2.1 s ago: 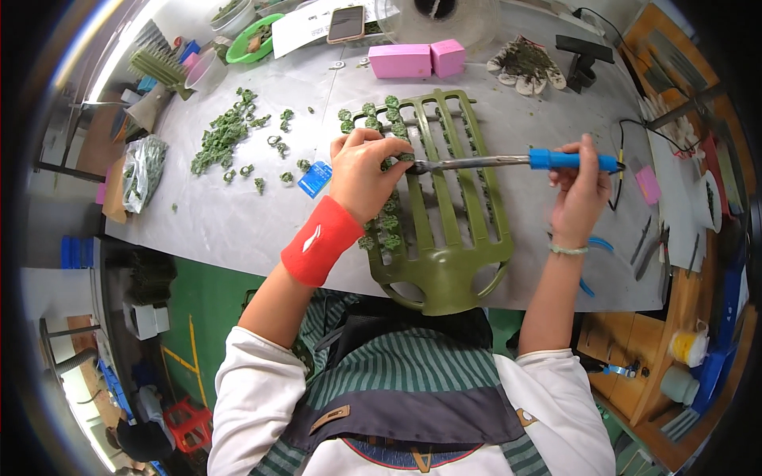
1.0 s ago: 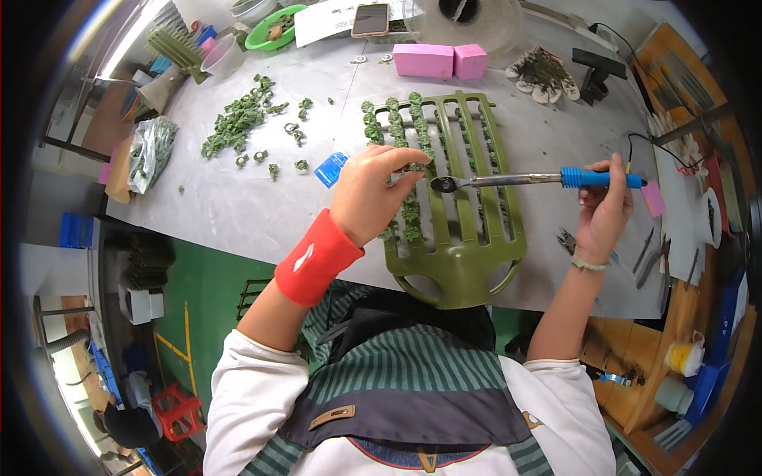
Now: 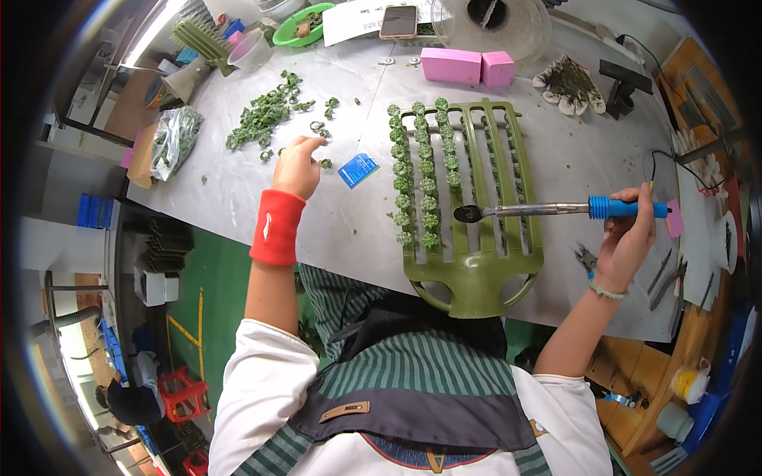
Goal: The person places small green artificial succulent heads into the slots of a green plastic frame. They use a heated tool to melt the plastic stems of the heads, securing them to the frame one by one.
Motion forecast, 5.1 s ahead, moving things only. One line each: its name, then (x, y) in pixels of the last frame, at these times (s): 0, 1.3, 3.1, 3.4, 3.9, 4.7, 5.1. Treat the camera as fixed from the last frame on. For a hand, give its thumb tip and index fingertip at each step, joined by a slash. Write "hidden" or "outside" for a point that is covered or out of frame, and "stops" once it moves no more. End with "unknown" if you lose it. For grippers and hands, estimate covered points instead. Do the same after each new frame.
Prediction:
blue-handled heating tool: (576, 208) (575, 211) (589, 230) (585, 232) (590, 233) (591, 236) (599, 224)
small green succulent head: (326, 163) (453, 195) hidden (457, 199) stops
small green succulent head: (299, 167) (299, 167) (463, 215) stops
small green succulent head: (324, 133) (324, 133) (324, 133) (321, 131) (422, 205) (463, 237) (459, 235)
left hand: (317, 162)/(323, 147) (452, 202)/(458, 185) (459, 217)/(463, 201) (322, 136)/(319, 128) (413, 218)/(428, 198) (460, 244)/(465, 227) (311, 118)/(301, 122)
right hand: (648, 189)/(629, 198) (638, 196)/(620, 206) (660, 207)/(639, 220) (659, 207)/(642, 219) (664, 213)/(645, 223) (664, 211)/(643, 223) (672, 202)/(654, 214)

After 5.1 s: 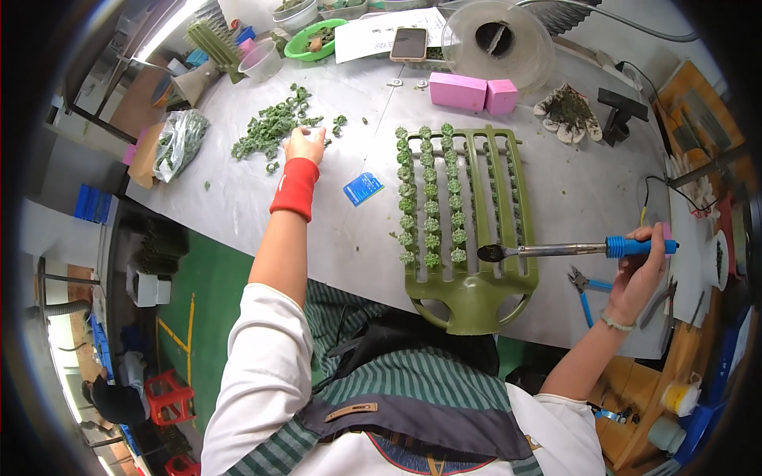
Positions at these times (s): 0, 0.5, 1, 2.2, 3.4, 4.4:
blue-handled heating tool: (592, 249) (598, 214) (598, 204) (568, 163) (569, 171) (582, 188)
small green succulent head: (325, 140) (325, 150) (333, 162) stops
small green succulent head: (337, 130) (337, 130) (334, 130) (467, 129) hidden (474, 133)
small green succulent head: (341, 120) (341, 120) (341, 120) (341, 120) (468, 138) (475, 145)
left hand: (321, 134)/(311, 137) (336, 148)/(332, 148) (331, 129)/(336, 125) (468, 138)/(471, 126) (468, 147)/(475, 135) (334, 156)/(323, 167)
right hand: (662, 227)/(645, 239) (666, 208)/(648, 215) (665, 201)/(649, 208) (625, 163)/(609, 169) (626, 169)/(610, 175) (643, 181)/(626, 190)

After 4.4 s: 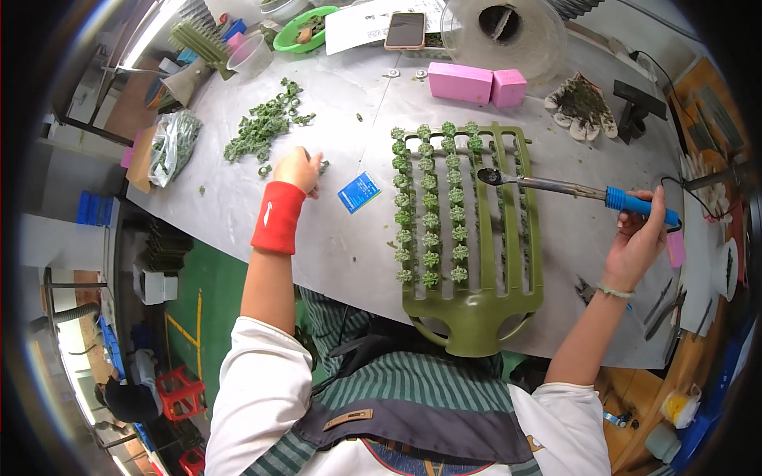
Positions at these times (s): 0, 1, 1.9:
blue-handled heating tool: (593, 194) (579, 186) (595, 205)
small green succulent head: (321, 165) (476, 157) (477, 158)
left hand: (322, 156)/(312, 168) (475, 162)/(479, 148) (292, 158)/(283, 158)
right hand: (661, 193)/(642, 199) (644, 189)/(624, 193) (665, 204)/(645, 208)

